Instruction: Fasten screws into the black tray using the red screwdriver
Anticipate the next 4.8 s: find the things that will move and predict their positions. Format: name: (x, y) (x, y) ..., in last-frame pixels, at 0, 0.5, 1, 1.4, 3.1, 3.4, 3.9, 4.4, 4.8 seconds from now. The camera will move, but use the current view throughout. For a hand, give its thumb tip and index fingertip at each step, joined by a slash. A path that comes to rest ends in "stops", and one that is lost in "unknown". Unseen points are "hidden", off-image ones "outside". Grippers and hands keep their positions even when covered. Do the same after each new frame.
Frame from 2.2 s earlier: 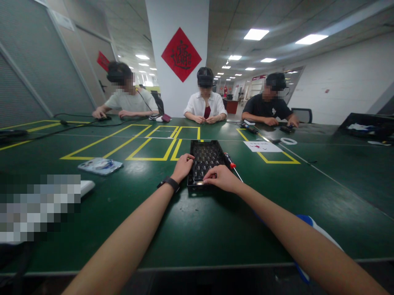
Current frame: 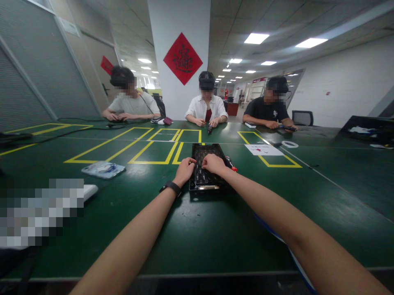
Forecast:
red and black screwdriver: (233, 167) (233, 167) (233, 167) (233, 167) (233, 167) (232, 165) (218, 150) (225, 151) (221, 148)
left hand: (192, 164)/(195, 163) (191, 164)/(196, 163) (191, 164)/(195, 163) (191, 164)/(195, 163) (193, 167)/(196, 163) (192, 166)/(195, 164) (197, 163)/(200, 161) (210, 177)/(209, 175) (210, 176)/(206, 173)
right hand: (203, 167)/(204, 166) (197, 179)/(198, 178) (199, 186)/(198, 185) (200, 186)/(198, 186) (210, 176)/(209, 179) (230, 168)/(235, 169) (218, 149)/(214, 154) (221, 156)/(216, 153) (217, 156)/(214, 155)

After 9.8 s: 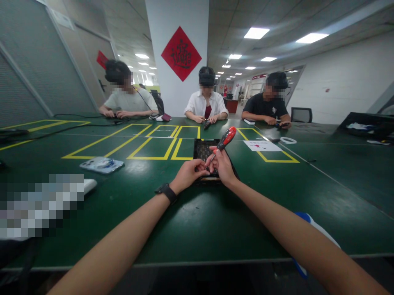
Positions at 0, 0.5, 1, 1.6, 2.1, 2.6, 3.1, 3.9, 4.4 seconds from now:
red and black screwdriver: (221, 145) (220, 145) (223, 148) (225, 150) (223, 151) (229, 150) (230, 149) (228, 146) (231, 145)
left hand: (209, 173)/(206, 170) (209, 173)/(207, 171) (193, 154)/(196, 156) (195, 156)/(196, 156) (198, 157)/(199, 157) (201, 159)/(200, 155) (198, 161)/(202, 156) (200, 162)/(205, 158) (204, 166)/(205, 161)

